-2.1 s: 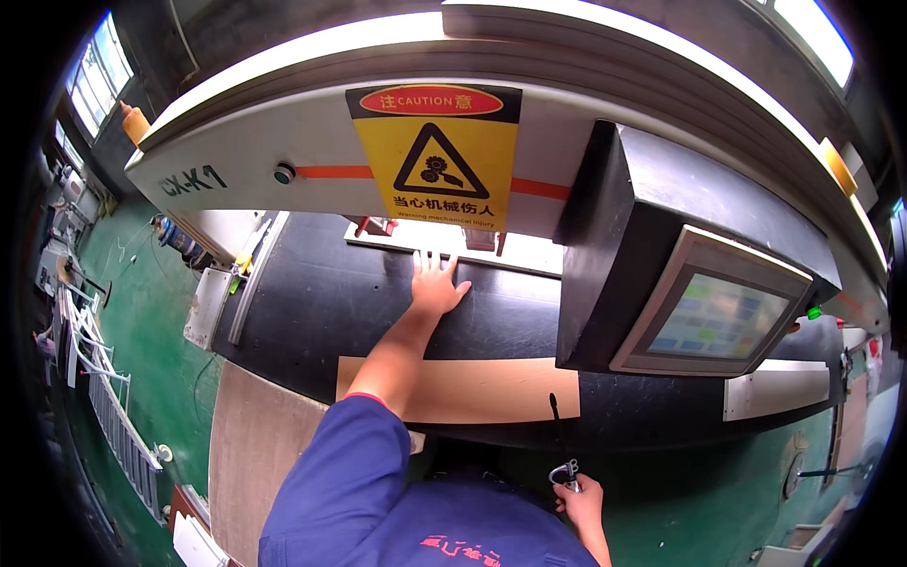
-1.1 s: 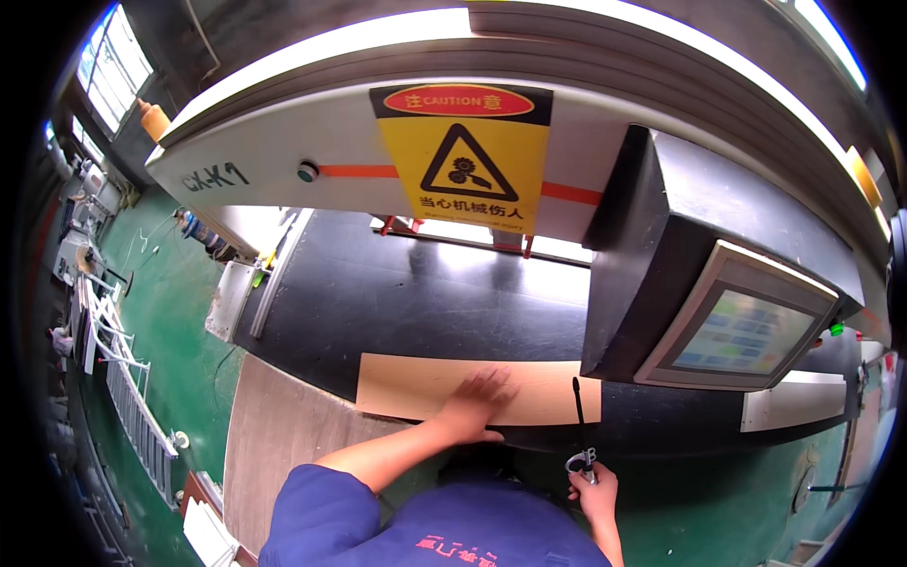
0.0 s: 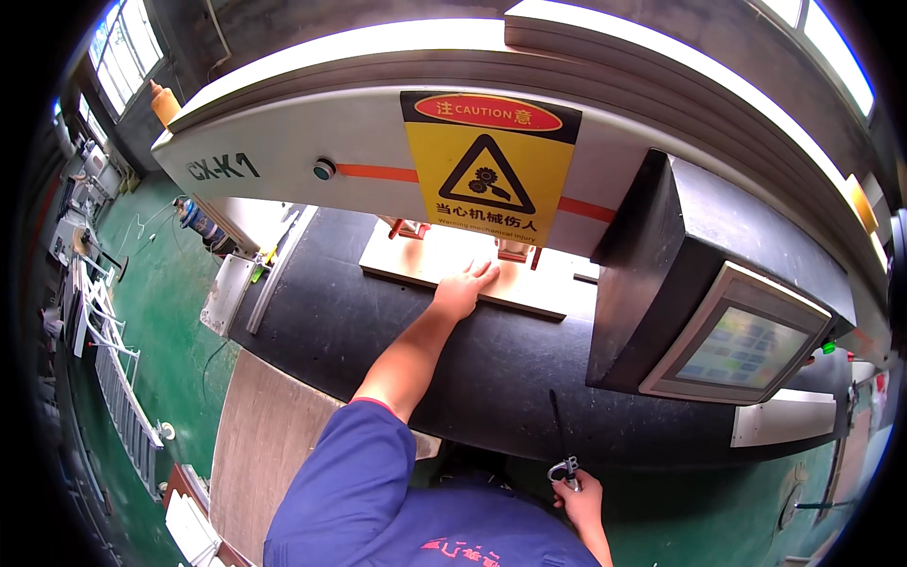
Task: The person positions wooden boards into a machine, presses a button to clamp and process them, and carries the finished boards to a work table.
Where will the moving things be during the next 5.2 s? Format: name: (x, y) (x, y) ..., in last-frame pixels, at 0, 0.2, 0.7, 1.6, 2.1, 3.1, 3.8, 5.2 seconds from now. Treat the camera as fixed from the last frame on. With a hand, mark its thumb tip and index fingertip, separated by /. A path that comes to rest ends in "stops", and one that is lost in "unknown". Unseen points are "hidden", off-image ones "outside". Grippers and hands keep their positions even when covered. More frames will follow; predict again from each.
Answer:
air blow gun with long nozzle: (565, 464) (563, 464) (563, 458) (565, 459) (553, 449) (564, 462) (559, 453) (548, 481)
left hand: (470, 294)/(495, 268) (470, 293)/(480, 270) (482, 302)/(472, 273) (527, 272)/(523, 227) (403, 246)/(386, 214) (495, 310)/(470, 278) (358, 210)/(322, 167) (368, 408)/(336, 355)
right hand: (555, 481)/(560, 486) (553, 483)/(559, 486) (553, 477)/(558, 481) (554, 480)/(559, 482) (545, 470)/(550, 473) (553, 481)/(558, 484) (550, 474)/(555, 477) (538, 501)/(542, 505)

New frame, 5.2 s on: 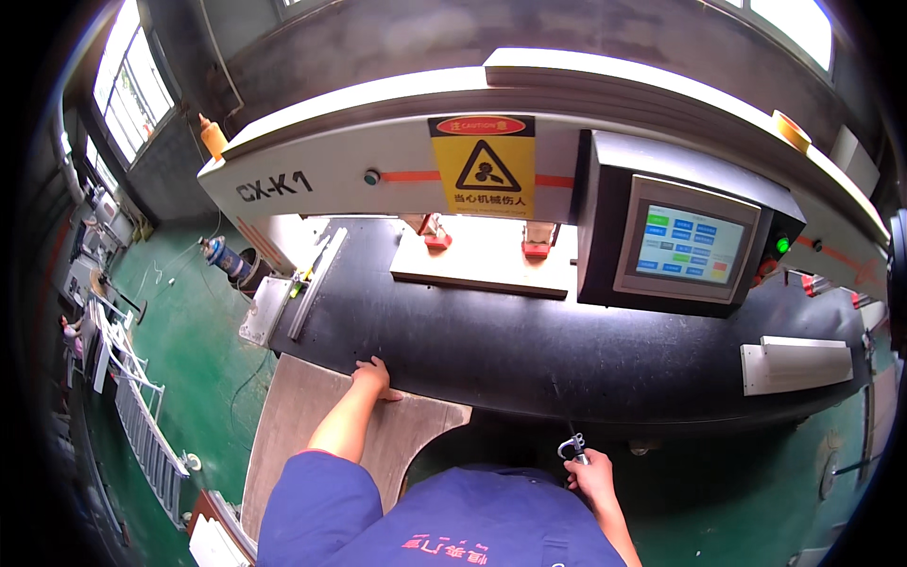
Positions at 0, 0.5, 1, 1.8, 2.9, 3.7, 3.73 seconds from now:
air blow gun with long nozzle: (574, 442) (549, 478) (503, 478) (504, 483) (546, 504) (602, 501) (603, 501)
left hand: (402, 400)/(370, 356) (405, 396)/(376, 352) (380, 393)/(361, 349) (381, 386)/(368, 362) unknown
right hand: (567, 463)/(572, 466) (542, 499)/(547, 503) (506, 501)/(511, 499) (505, 507)/(507, 504) (532, 523)/(535, 526) (582, 516)/(583, 521) (583, 515)/(583, 521)

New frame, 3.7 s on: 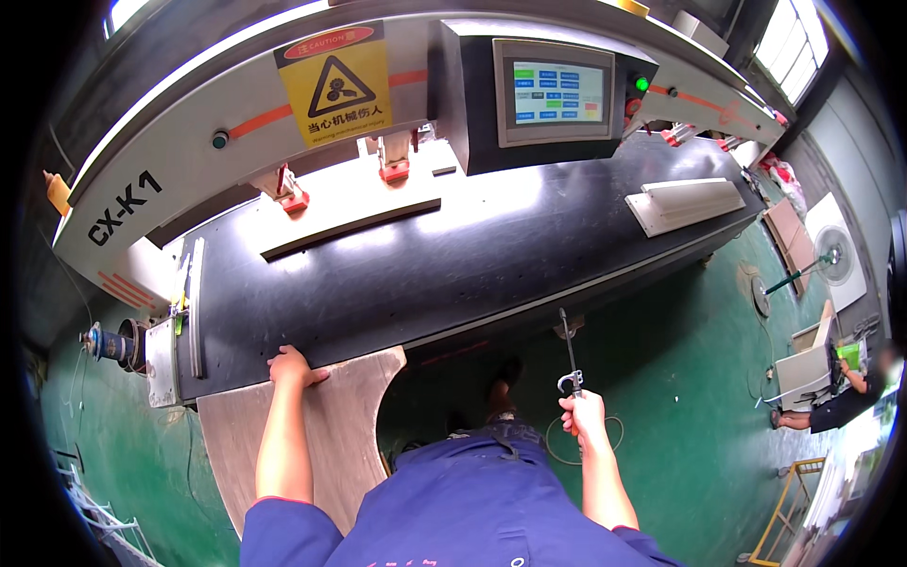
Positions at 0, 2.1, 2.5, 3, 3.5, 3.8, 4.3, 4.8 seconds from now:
air blow gun with long nozzle: (574, 377) (497, 388) (497, 389) (495, 389) (494, 390) (490, 388) (503, 374) (549, 330)
right hand: (564, 399)/(568, 404) (499, 415)/(504, 416) (499, 414)/(504, 416) (498, 414)/(503, 416) (497, 416)/(502, 417) (493, 415)/(498, 416) (503, 401)/(509, 401) (551, 356)/(557, 355)

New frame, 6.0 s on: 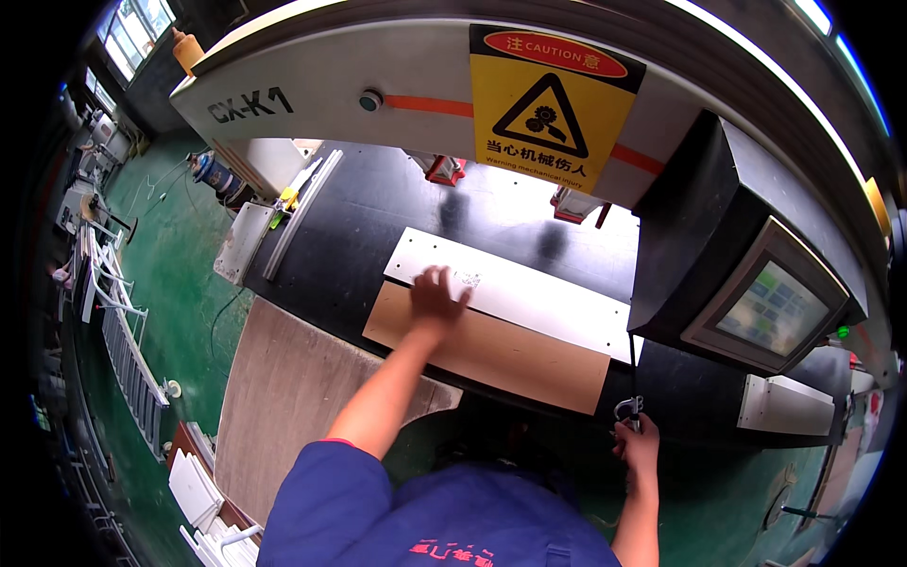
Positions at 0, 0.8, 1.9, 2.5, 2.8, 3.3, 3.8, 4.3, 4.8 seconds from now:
white board with drilled holes: (513, 292) (515, 290) (484, 362) (464, 387) (436, 430) (454, 486) (477, 498) (456, 546) outside
air blow gun with long nozzle: (632, 403) (641, 360) (641, 385) (640, 409) (646, 464) (633, 503) (621, 483) (604, 465) (574, 479)
left hand: (466, 292)/(442, 269) (410, 261)/(390, 251) (370, 327)/(352, 316) (343, 334)/(326, 324) (300, 362)/(293, 346) (276, 377)/(274, 356) (303, 387)/(295, 381) (359, 564)/(349, 545) outside
right hand: (614, 427)/(619, 430) (633, 371)/(637, 371) (631, 412)/(634, 402) (622, 435)/(630, 417) (620, 476)/(634, 459) (604, 516)/(621, 501) (606, 511)/(611, 493) (611, 485)/(607, 477) (595, 491)/(585, 482)

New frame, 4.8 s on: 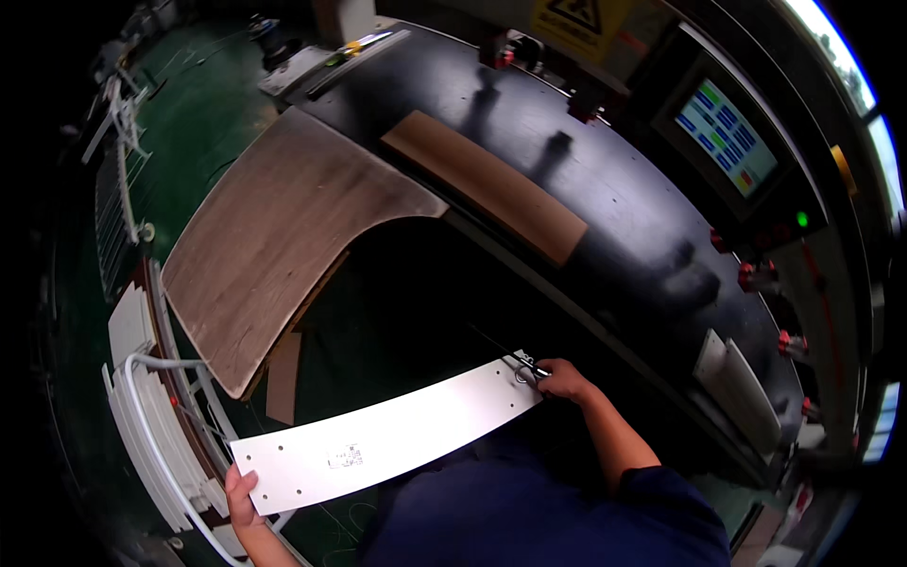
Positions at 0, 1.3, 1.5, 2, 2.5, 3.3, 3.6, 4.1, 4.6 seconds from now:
white board with drilled holes: (394, 439) (766, 402) (765, 398) (756, 399) (749, 422) hidden hidden hidden hidden
air blow gun with long nozzle: (526, 367) (579, 518) (546, 518) (539, 500) (504, 498) (386, 442) (358, 456) (327, 454) (333, 449)
left hand: (256, 472)/(258, 444) (711, 335)/(708, 328) (721, 336)/(712, 333) (713, 348)/(690, 342) (656, 423)/(642, 419) (530, 558)/(525, 541) outside outside outside
right hand: (544, 387)/(536, 377) (561, 521)/(566, 521) (529, 518)/(535, 517) (523, 498)/(528, 498) (491, 494)/(491, 494) (401, 440)/(400, 435) (376, 459)/(376, 455) (350, 465)/(347, 464) (348, 461)/(345, 458)

